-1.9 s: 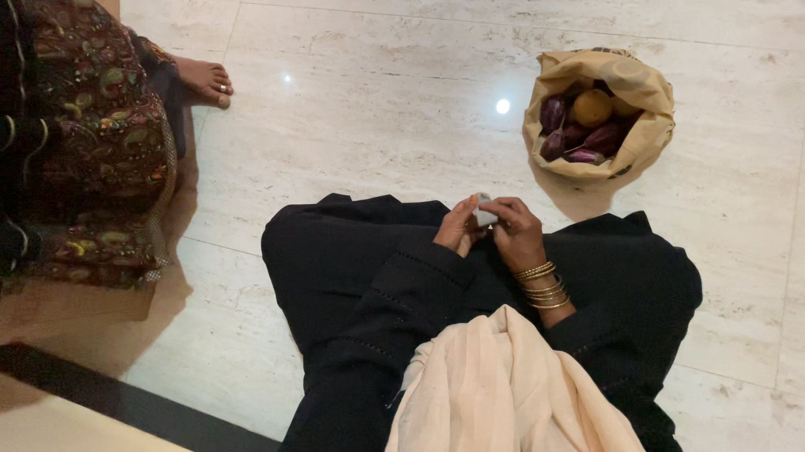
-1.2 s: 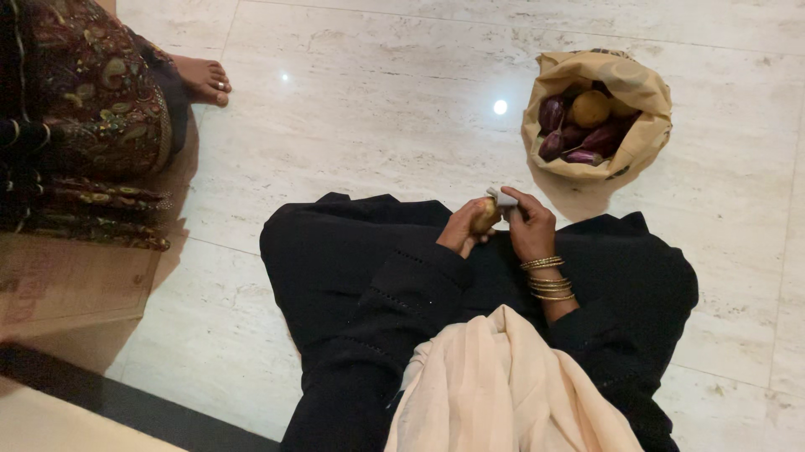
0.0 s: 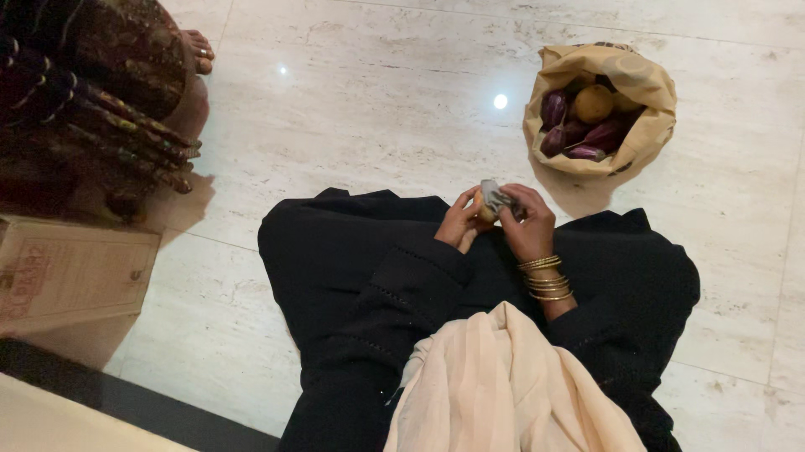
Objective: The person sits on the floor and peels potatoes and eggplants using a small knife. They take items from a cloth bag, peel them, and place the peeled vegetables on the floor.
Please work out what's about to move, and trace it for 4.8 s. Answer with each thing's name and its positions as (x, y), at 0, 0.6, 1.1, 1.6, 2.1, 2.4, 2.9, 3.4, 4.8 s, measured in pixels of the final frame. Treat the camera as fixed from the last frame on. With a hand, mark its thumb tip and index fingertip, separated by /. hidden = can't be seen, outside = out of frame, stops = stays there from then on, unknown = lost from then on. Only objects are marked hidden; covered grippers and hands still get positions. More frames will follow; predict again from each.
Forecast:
small grey cloth: (494, 197) (499, 201) (501, 199) (494, 201) (495, 198) (477, 204) (482, 206) (479, 204) (485, 198)
small oval potato: (487, 208) (482, 206) (487, 211) (481, 210) (482, 208) (476, 196) (476, 197) (476, 197) (479, 208)
right hand: (504, 206)/(504, 187) (503, 208)/(500, 193) (511, 205)/(504, 190) (505, 208)/(499, 193) (506, 205)/(502, 189) (491, 214)/(486, 198) (493, 217)/(485, 198) (495, 215)/(485, 198) (496, 203)/(492, 191)

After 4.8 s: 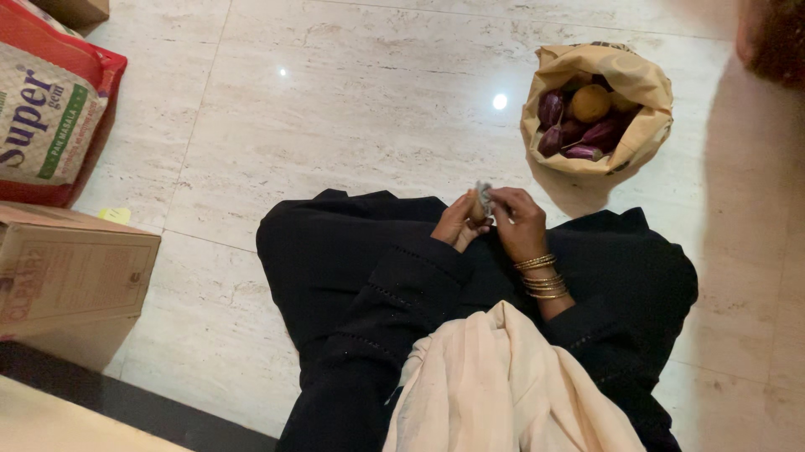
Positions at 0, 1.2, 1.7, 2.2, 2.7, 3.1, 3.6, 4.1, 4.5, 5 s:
small grey cloth: (484, 198) (477, 205) (480, 204) (481, 207) (492, 205) (483, 209) (492, 207) (487, 208) (479, 209) (465, 181)
small oval potato: (478, 208) (467, 198) (476, 207) (477, 207) (486, 214) (477, 219) (486, 223) (482, 219) (474, 218) (398, 149)
left hand: (469, 193)/(485, 191) (458, 192)/(465, 185) (472, 200)/(477, 192) (476, 200)/(485, 193) (491, 205)/(500, 202) (474, 198)/(492, 199) (495, 201)/(504, 209) (477, 198)/(500, 196) (470, 203)/(480, 197) (421, 156)/(400, 145)
right hand: (495, 203)/(491, 192) (487, 209)/(484, 199) (494, 212)/(486, 199) (494, 214)/(490, 204) (502, 208)/(501, 197) (496, 215)/(490, 203) (501, 208)/(497, 199) (495, 210)/(492, 198) (492, 211)/(485, 200) (474, 183)/(469, 173)

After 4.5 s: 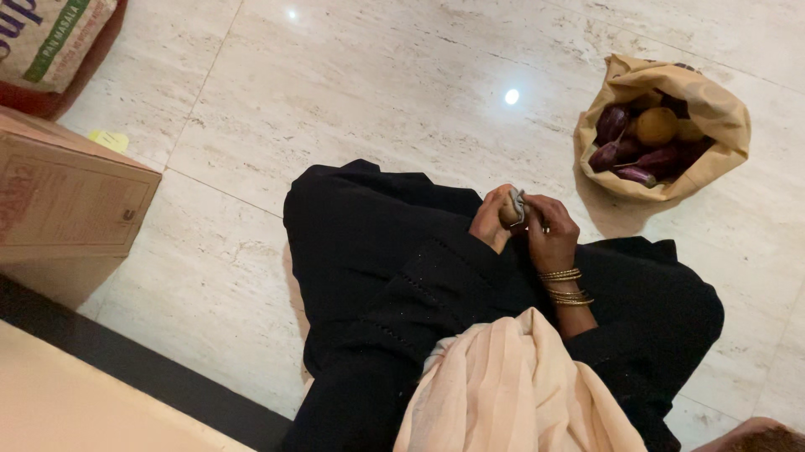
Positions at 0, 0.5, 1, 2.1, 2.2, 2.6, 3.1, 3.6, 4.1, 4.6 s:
small grey cloth: (518, 205) (502, 172) (626, 127) (486, 176) (486, 181) (509, 183) stops
small oval potato: (508, 212) (443, 125) (426, 128) stops
small long-stemmed eggplant: (604, 157) (604, 157) (604, 157) (480, 189) (479, 193) (500, 190) stops
left hand: (498, 195)/(508, 190) (457, 136)/(435, 120) (541, 138)/(535, 122) (477, 182)/(483, 173) (476, 179)/(481, 173) (488, 182)/(502, 177) stops
right hand: (531, 208)/(528, 196) (511, 176)/(508, 164) (634, 136)/(642, 121) (502, 183)/(496, 165) (503, 195)/(497, 174) (521, 187)/(520, 172) stops

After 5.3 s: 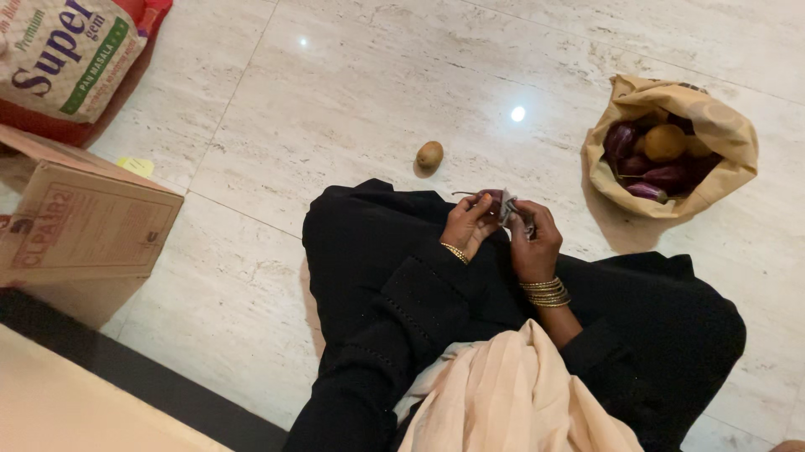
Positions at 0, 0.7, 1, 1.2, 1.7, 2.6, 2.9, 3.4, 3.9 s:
small grey cloth: (508, 208) (493, 214) (490, 212) (490, 215) (486, 214) (504, 201) (511, 201) (630, 171) (674, 165)
small long-stemmed eggplant: (492, 202) (491, 206) (491, 204) (490, 201) (490, 199) (496, 199) (480, 134) (460, 128) (460, 128)
left hand: (485, 197)/(488, 194) (482, 199)/(491, 195) (476, 197)/(485, 195) (481, 197)/(488, 196) (477, 194)/(483, 192) (491, 190)/(497, 194) (493, 138)/(476, 129) (575, 152)/(569, 128) (649, 156)/(649, 126)
right hand: (515, 215)/(517, 203) (508, 224)/(501, 208) (503, 223)/(498, 209) (505, 225)/(498, 210) (502, 224)/(494, 211) (515, 207)/(513, 197) (520, 201)/(517, 190) (633, 174)/(644, 162) (680, 166)/(692, 156)

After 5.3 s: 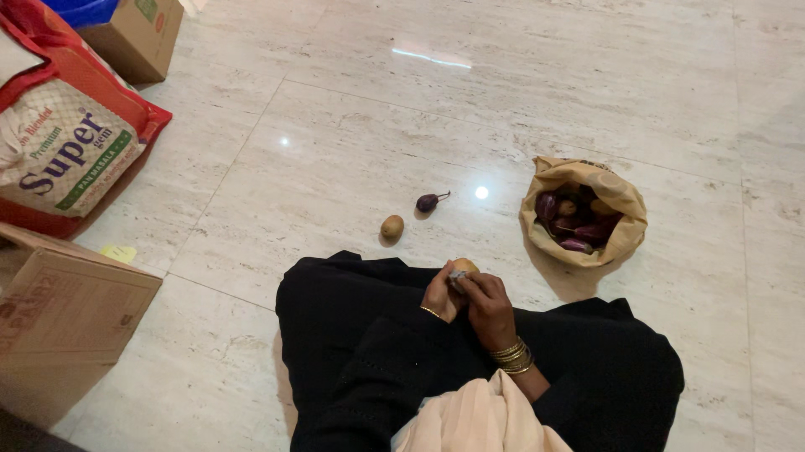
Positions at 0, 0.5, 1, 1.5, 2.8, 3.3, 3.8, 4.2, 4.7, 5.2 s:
small grey cloth: (458, 279) (462, 281) (470, 288) (471, 281) (492, 263) (486, 268) (486, 269) (479, 267) (458, 269) (474, 273)
left hand: (451, 261)/(471, 262) (450, 264)/(463, 262) (459, 269)/(467, 268) (450, 266)/(459, 262) (469, 260)/(483, 268) (468, 261)/(479, 268) (460, 257)/(475, 265) (462, 260)/(473, 262) (447, 253)/(466, 257) (440, 251)/(460, 256)
right hand: (472, 292)/(463, 277) (477, 288)/(472, 274) (484, 296)/(476, 278) (482, 287)/(479, 275) (498, 265)/(494, 253) (496, 269)/(491, 257) (491, 268)/(486, 257) (489, 270)/(484, 258) (471, 283)/(464, 271) (480, 274)/(477, 262)

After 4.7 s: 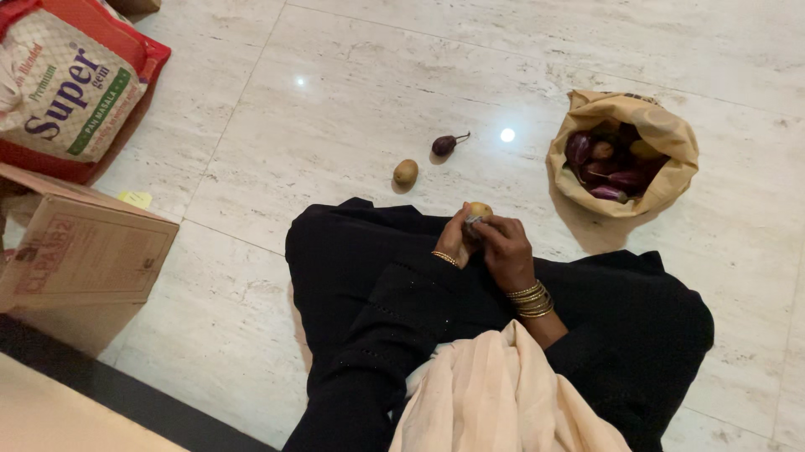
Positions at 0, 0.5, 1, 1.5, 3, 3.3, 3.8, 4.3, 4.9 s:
small grey cloth: (473, 222) (491, 225) (497, 222) (493, 224) (488, 222) (483, 222) (496, 221) (500, 219) (481, 223)
large round potato: (478, 216) (473, 219) (486, 238) (483, 230) (477, 224) (474, 219) (480, 215) stops
left hand: (463, 204)/(483, 208) (456, 202)/(478, 207) (485, 215)/(495, 223) (487, 212)/(492, 216) (477, 210)/(486, 207) (465, 205)/(476, 203) (473, 209)/(477, 206) (474, 210)/(477, 205) (473, 203)/(486, 206)
right hand: (486, 237)/(478, 224) (497, 227)/(495, 214) (504, 221)/(500, 209) (502, 223)/(499, 210) (499, 225)/(493, 213) (493, 225)/(489, 215) (504, 221)/(502, 208) (507, 220)/(505, 208) (492, 228)/(487, 216)

